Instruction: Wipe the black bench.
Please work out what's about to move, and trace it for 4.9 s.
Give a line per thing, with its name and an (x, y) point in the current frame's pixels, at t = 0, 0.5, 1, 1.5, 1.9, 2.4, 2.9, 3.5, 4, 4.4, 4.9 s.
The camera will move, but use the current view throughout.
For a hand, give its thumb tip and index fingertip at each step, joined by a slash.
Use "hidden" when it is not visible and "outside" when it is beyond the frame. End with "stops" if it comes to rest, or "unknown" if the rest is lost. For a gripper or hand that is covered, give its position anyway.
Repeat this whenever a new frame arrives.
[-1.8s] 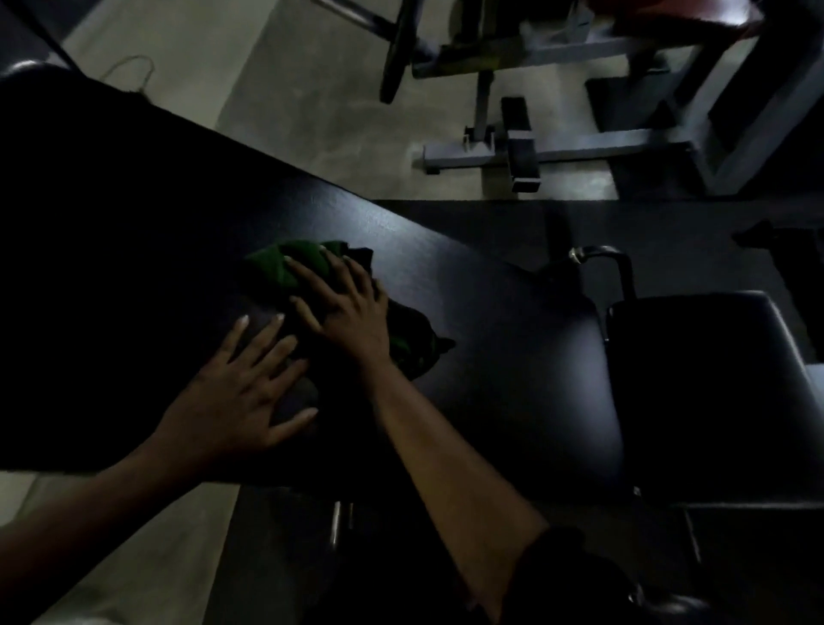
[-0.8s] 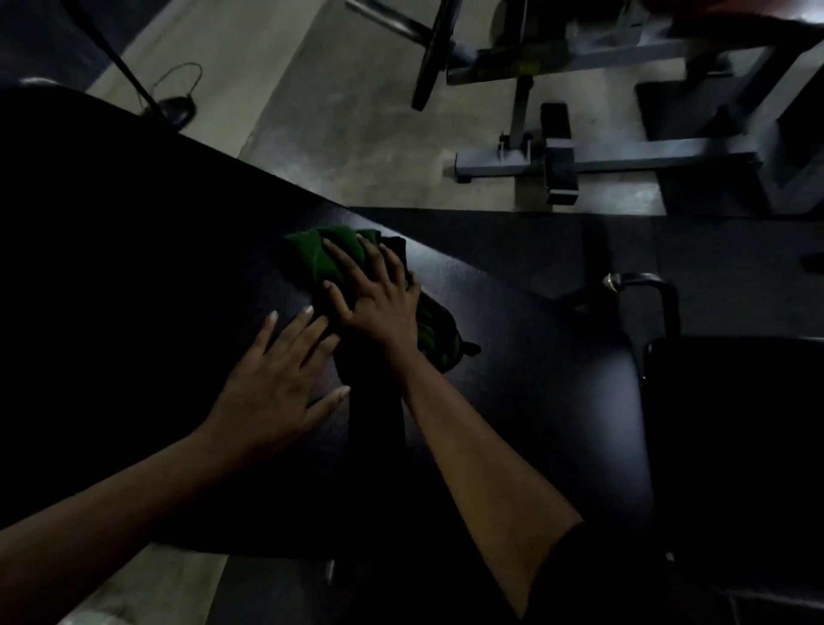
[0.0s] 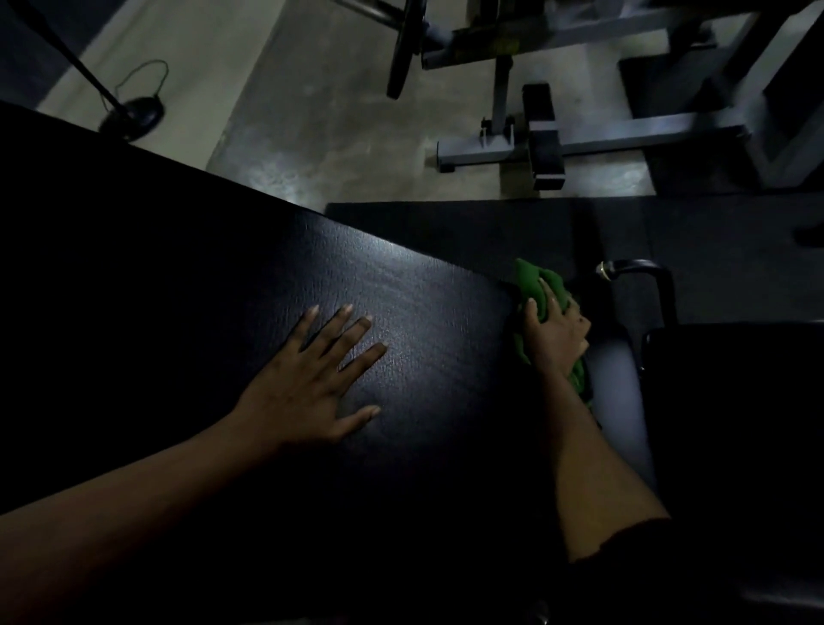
green and black cleaning cloth: (548, 316) (487, 446) (589, 506) (635, 469) (561, 391) (603, 393) (559, 325) (635, 356) (650, 456) (663, 541) (552, 531)
left hand: (378, 397)/(370, 342) (424, 422)/(417, 376) (497, 473)/(465, 438) (494, 482)/(474, 431) (480, 490)/(482, 429) (497, 479)/(485, 424) (530, 393)/(504, 362) (526, 404)/(518, 360) (540, 410)/(539, 352) (546, 491)/(547, 421) (477, 479)/(468, 430)
right hand: (533, 302)/(548, 284) (452, 475)/(473, 425) (572, 519)/(578, 473) (616, 461)/(623, 434) (560, 397)/(554, 366) (596, 400)/(601, 373) (543, 326)/(539, 296) (624, 353)/(638, 341) (640, 454)/(657, 435) (657, 537)/(676, 520) (528, 526)/(538, 479)

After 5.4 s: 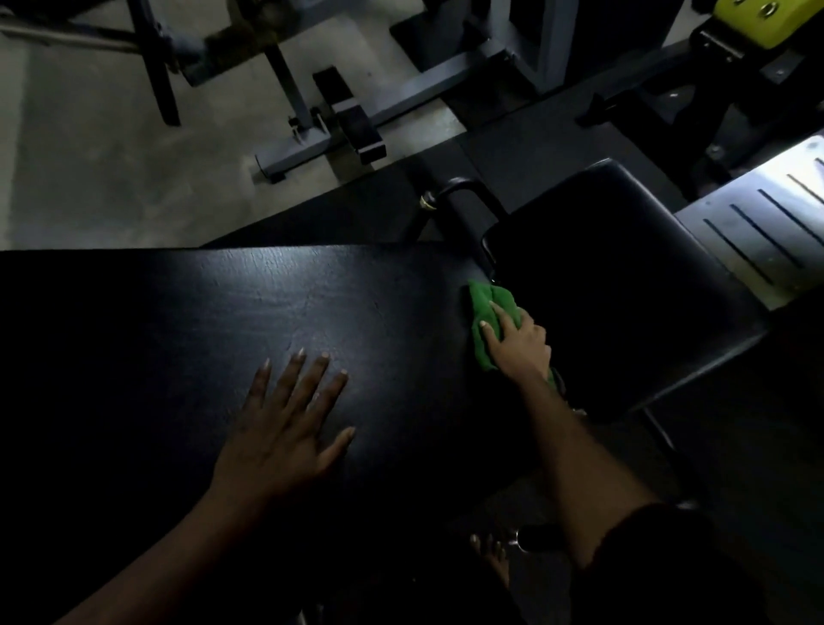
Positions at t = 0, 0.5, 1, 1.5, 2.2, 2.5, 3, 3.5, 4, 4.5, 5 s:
green and black cleaning cloth: (497, 322) (400, 359) (447, 274) (344, 297) (264, 416) (331, 413) outside (89, 342) (51, 279) outside outside
left hand: (351, 419)/(329, 385) (351, 416)/(329, 381) (292, 377)/(267, 344) (266, 409)/(242, 374) outside (46, 623)/(19, 548) outside outside outside outside outside
right hand: (483, 325)/(495, 304) (390, 391)/(386, 349) (431, 267)/(438, 247) (315, 307)/(308, 263) (270, 471)/(271, 414) (304, 449)/(325, 399) outside (88, 350)/(24, 309) (52, 314)/(30, 274) outside outside

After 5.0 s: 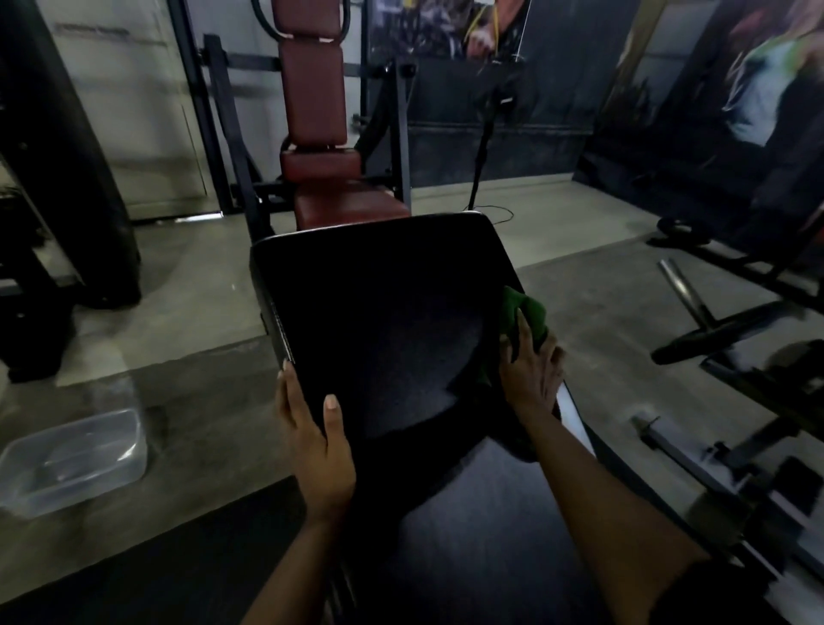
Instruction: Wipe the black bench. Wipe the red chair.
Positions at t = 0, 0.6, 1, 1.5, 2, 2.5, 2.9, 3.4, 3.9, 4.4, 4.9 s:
green and black cleaning cloth: (523, 341) (339, 370) (350, 264) (498, 273) (403, 411) (326, 560) (142, 607) (110, 455) (213, 321) (264, 220) (290, 128)
left hand: (325, 395)/(285, 362) (313, 400)/(296, 368) (322, 397)/(285, 361) (330, 397)/(287, 362) (322, 396)/(286, 369) (238, 468)/(231, 430) outside/(1, 558) outside (81, 316)/(83, 318) (189, 204)/(191, 206) (242, 111)/(245, 110)
right hand: (510, 336)/(528, 310) (329, 388)/(304, 349) (343, 269)/(325, 239) (492, 278)/(502, 254) (394, 434)/(393, 385) (327, 566)/(303, 499) (123, 594)/(97, 543) (107, 460)/(105, 432) (209, 313)/(212, 298) (262, 215)/(263, 203) (291, 121)/(290, 107)

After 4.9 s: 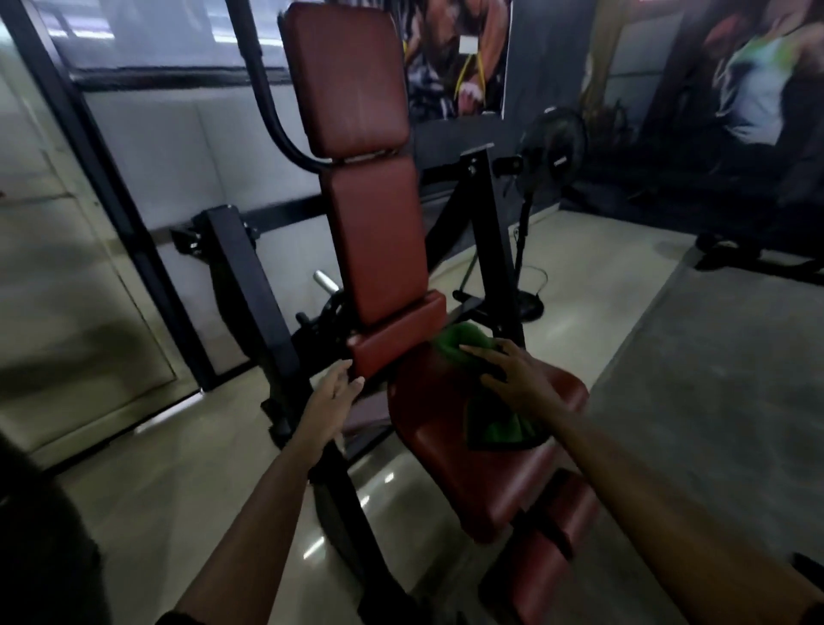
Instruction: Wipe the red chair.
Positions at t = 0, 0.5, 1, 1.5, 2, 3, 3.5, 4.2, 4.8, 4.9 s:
green and black cleaning cloth: (483, 380) (403, 159) (360, 51) (338, 26) (390, 40) (372, 144) (322, 37) (328, 127) (386, 76) (385, 78)
left hand: (357, 370)/(348, 353) (329, 154)/(311, 139) (306, 63)/(280, 54) (309, 67)/(292, 49) (315, 67)/(292, 47) (313, 69)/(288, 52) (288, 77)/(276, 63) (281, 80)/(280, 75) (317, 80)/(292, 64) (317, 81)/(291, 65)
right hand: (476, 363)/(463, 330) (401, 154)/(392, 120) (359, 48)/(350, 20) (326, 12)/outside (385, 20)/(398, 6) (357, 145)/(373, 127) (312, 31)/outside (321, 143)/(314, 124) (384, 67)/(392, 35) (379, 71)/(386, 41)

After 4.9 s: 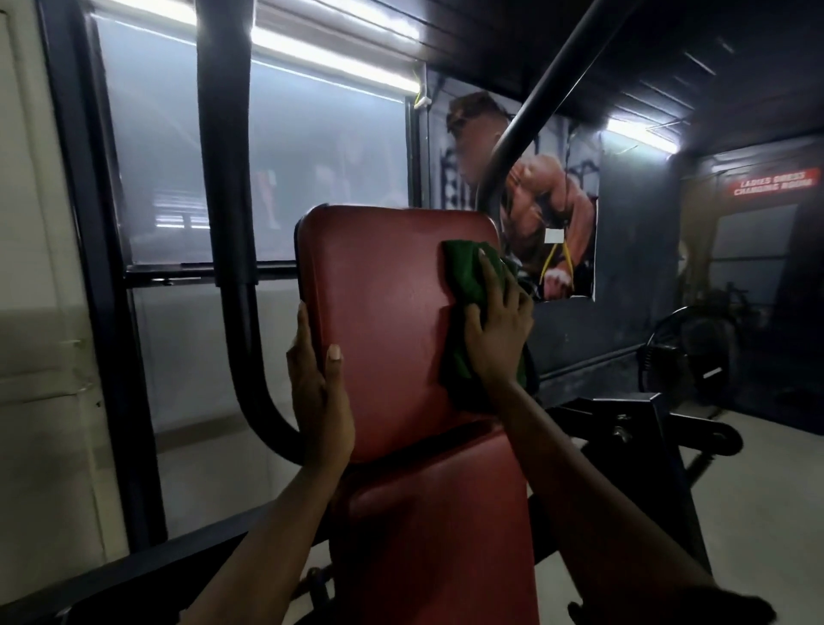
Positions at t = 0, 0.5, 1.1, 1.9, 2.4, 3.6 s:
green and black cleaning cloth: (479, 312) (411, 427) (441, 262) (477, 276) (498, 408) (409, 515)
left hand: (330, 346)/(301, 302) (328, 345)/(301, 306) (322, 352)/(300, 309) (320, 352)/(297, 310) (318, 355)/(300, 311) (346, 524)/(340, 470)
right hand: (469, 304)/(484, 256) (393, 443)/(388, 380) (409, 249)/(412, 197) (474, 261)/(487, 225) (505, 379)/(538, 364) (402, 498)/(415, 450)

